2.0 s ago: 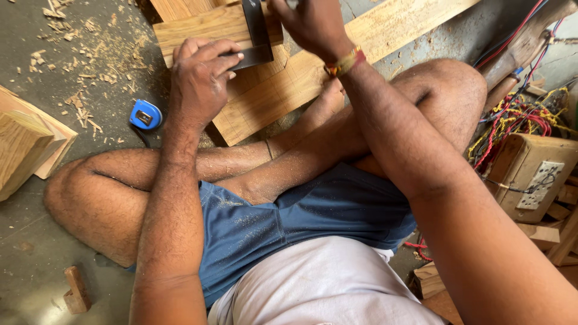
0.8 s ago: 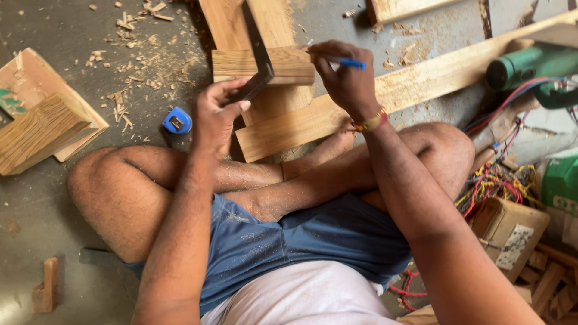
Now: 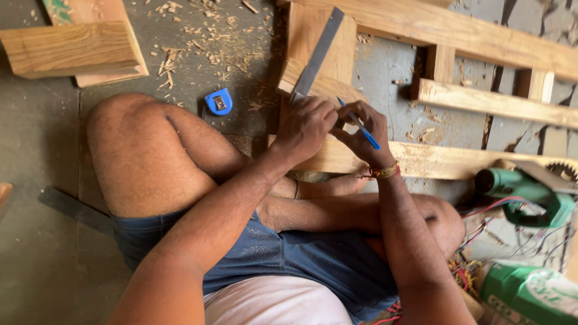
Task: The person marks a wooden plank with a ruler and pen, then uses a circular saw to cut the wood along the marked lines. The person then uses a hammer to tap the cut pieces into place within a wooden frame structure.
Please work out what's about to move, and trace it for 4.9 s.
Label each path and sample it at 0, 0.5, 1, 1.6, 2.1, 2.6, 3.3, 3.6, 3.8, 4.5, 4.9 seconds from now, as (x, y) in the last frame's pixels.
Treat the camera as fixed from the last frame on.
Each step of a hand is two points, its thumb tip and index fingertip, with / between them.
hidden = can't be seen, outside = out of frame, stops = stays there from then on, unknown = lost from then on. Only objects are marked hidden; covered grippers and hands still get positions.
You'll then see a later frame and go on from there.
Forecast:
metal try square: (312, 70) (309, 68) (322, 49) (318, 50) (316, 65) (318, 73) (260, 35) (318, 66) (327, 87) (335, 84) (339, 91)
blue ballpoint pen: (359, 125) (371, 120) (329, 56) (319, 60) (323, 51) (347, 44) (347, 77) (388, 117) (366, 120) (385, 95) (378, 97)
short wooden block: (321, 87) (292, 83) (285, 85) (285, 85) (285, 85) (285, 85) (303, 83) (335, 95) (344, 103) (338, 90) (334, 89)
left hand: (330, 114)/(329, 116) (332, 113)/(340, 111) (337, 116)/(337, 120) (330, 114)/(333, 120) (340, 116)/(331, 125) (341, 119)/(343, 122) (242, 46)/(210, 4) (300, 79)/(291, 36) (307, 97)/(305, 57) (302, 114)/(309, 104) (305, 115)/(313, 107)
right hand: (329, 128)/(342, 113) (340, 116)/(351, 107) (310, 72)/(310, 76) (297, 79)/(301, 78) (306, 68)/(310, 67) (324, 52)/(324, 55) (329, 98)/(347, 41) (364, 117)/(387, 79) (355, 123)/(371, 92) (367, 90)/(357, 91) (356, 102)/(351, 102)

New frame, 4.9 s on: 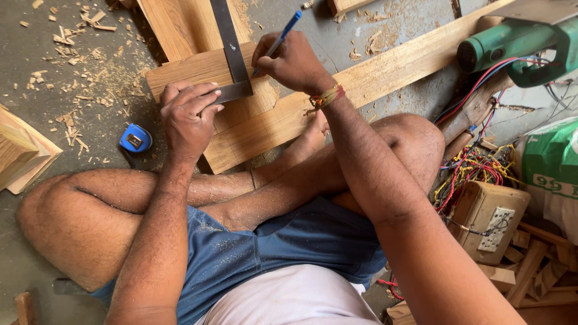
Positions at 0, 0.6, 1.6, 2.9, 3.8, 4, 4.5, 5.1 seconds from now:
metal try square: (236, 61) (234, 65) (238, 60) (189, 61) (187, 58) (194, 72) (198, 76) (200, 72)
blue ballpoint pen: (279, 41) (269, 46) (278, 42) (264, 70) (192, 29) (174, 51) (170, 54) (172, 49)
short wooden block: (201, 76) (200, 72) (195, 75) (141, 98) (114, 104) (101, 115) stops
left hand: (220, 105)/(219, 94) (218, 102)/(220, 94) (223, 99)/(224, 94) (245, 97)/(249, 94) (233, 73)/(243, 65) (236, 75)/(243, 62) (239, 68)/(244, 67) (243, 67)/(246, 72)
right hand: (260, 60)/(257, 62) (257, 66)/(251, 62) (250, 42)/(246, 40) (245, 89)/(245, 74) (181, 41)/(181, 43) (167, 63)/(174, 58) (167, 66)/(173, 58) (171, 65)/(176, 54)

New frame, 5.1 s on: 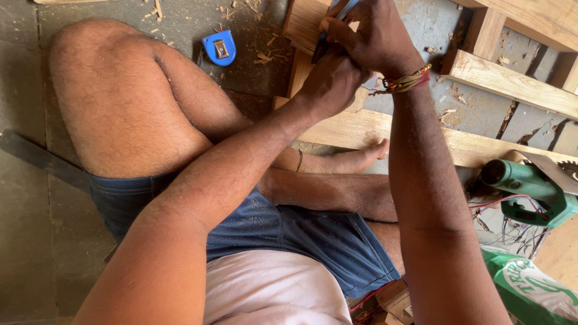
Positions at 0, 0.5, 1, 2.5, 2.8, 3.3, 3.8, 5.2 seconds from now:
metal try square: (322, 45) (328, 26) (336, 3) outside outside outside (338, 17) (362, 114)
blue ballpoint pen: (341, 13) outside outside outside outside outside outside (415, 139)
short wooden block: (312, 31) (312, 31) (312, 31) (312, 31) (312, 31) (312, 31) (312, 31) (333, 22)
left hand: (363, 74)/(359, 79) (352, 72)/(363, 76) (366, 64)/(357, 76) (366, 60)/(361, 71) (367, 62)/(361, 71) (370, 62)/(360, 70) (367, 69)/(359, 82) (348, 63)/(348, 30)
right hand: (328, 25)/(336, 18) outside outside (331, 5)/(329, 14) (325, 11)/(323, 13) (326, 26)/(325, 20) outside (396, 134)/(398, 121)

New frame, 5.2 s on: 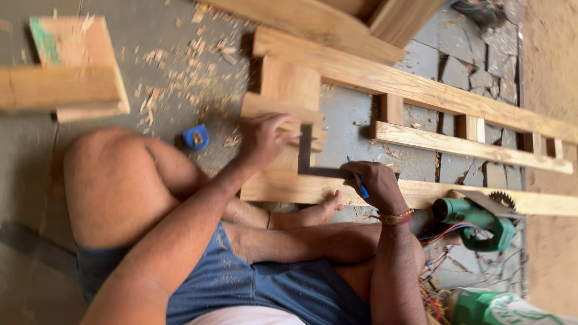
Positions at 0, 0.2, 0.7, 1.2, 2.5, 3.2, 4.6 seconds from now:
metal try square: (316, 170) (314, 195) (301, 208) (302, 212) (306, 136) stops
blue ballpoint pen: (359, 181) (352, 194) (326, 204) (322, 205) (334, 148) (335, 146) (325, 148)
short wooden block: (280, 113) (290, 121) (175, 79) (41, 65) (82, 74) stops
short wooden block: hidden (297, 140) (297, 140) (297, 140) (285, 138) (287, 138) (285, 132)
left hand: (296, 136)/(292, 117) (272, 140)/(280, 100) (163, 103)/(170, 57) (44, 100)/(31, 42) (280, 159)/(289, 156) stops
right hand: (344, 180)/(343, 170) (343, 197)/(340, 192) (327, 203)/(323, 203) (331, 201)/(323, 203) (325, 145)/(320, 143) (322, 148)/(315, 153) (318, 139)/(316, 136)

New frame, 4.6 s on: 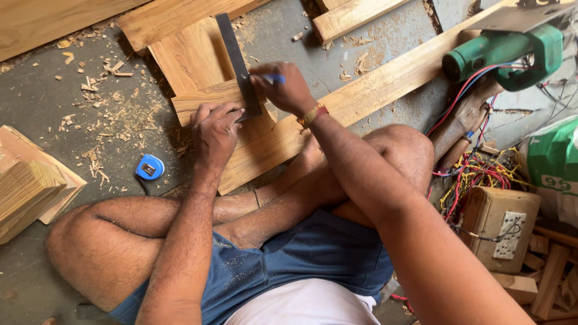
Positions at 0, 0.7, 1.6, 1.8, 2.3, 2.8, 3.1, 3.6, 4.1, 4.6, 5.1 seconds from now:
metal try square: (245, 83) (232, 89) (232, 90) (233, 90) (234, 92) (234, 89) (234, 89) (228, 86) (200, 98) (195, 93) (202, 88)
blue ballpoint pen: (269, 79) (283, 80) (265, 80) (263, 82) (262, 84) (257, 72) (259, 70) (267, 83) (261, 108) (270, 95) (268, 91)
short wooden block: (217, 99) (215, 102) (212, 101) (212, 100) (212, 102) (210, 102) (208, 100) (189, 107) (157, 133) (131, 148) (123, 147)
left hand: (239, 121)/(242, 113) (228, 127)/(230, 120) (227, 123)/(229, 118) (227, 123)/(229, 118) (228, 125)/(230, 118) (228, 124)/(231, 117) (229, 123)/(232, 117) (227, 120)/(225, 108) (235, 123)/(228, 120) (244, 111)/(247, 114) (245, 105)/(256, 104)
right hand: (254, 78)/(253, 74) (268, 81)/(266, 82) (254, 94)/(251, 95) (252, 95)/(251, 95) (251, 98)/(251, 97) (247, 90)/(247, 90) (241, 75)/(239, 75) (250, 95)/(245, 91) (253, 129)/(241, 111) (257, 117)/(255, 99) (255, 111)/(255, 96)

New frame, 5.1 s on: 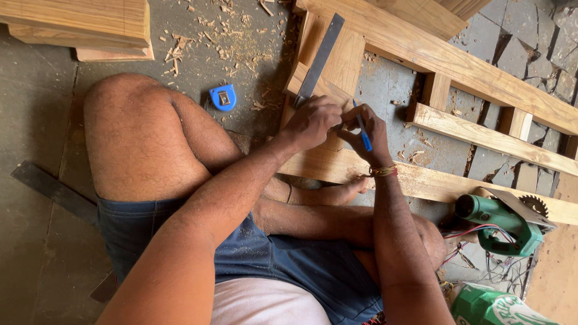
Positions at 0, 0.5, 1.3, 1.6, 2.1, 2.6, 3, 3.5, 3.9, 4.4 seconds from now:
metal try square: (312, 74) (315, 71) (322, 55) (323, 55) (317, 75) (289, 12) (312, 66) (325, 106) (335, 111) (343, 111)
blue ballpoint pen: (361, 126) (361, 64) (326, 67) (329, 63) (367, 68) (320, 92) (378, 127) (372, 135) (367, 129) (376, 113)
short wooden block: (322, 90) (311, 85) (298, 74) (298, 74) (298, 74) (296, 91) (315, 112) (364, 126) (382, 124) (388, 124)
left hand: (330, 117)/(338, 124) (328, 119)/(336, 122) (328, 120)/(335, 121) (329, 120)/(333, 124) (332, 118)/(339, 122) (299, 35)/outside (303, 69)/(292, 26) (297, 125)/(309, 109) (302, 129)/(311, 127) (307, 124)/(316, 127)
right hand: (336, 129)/(348, 120) (334, 70)/(328, 73) (306, 80)/(305, 78) (309, 75)/(308, 77) (351, 56)/(345, 51) (303, 102)/(315, 64) (345, 132)/(364, 98) (356, 129)/(363, 117) (359, 122)/(363, 115) (357, 114)/(350, 119)

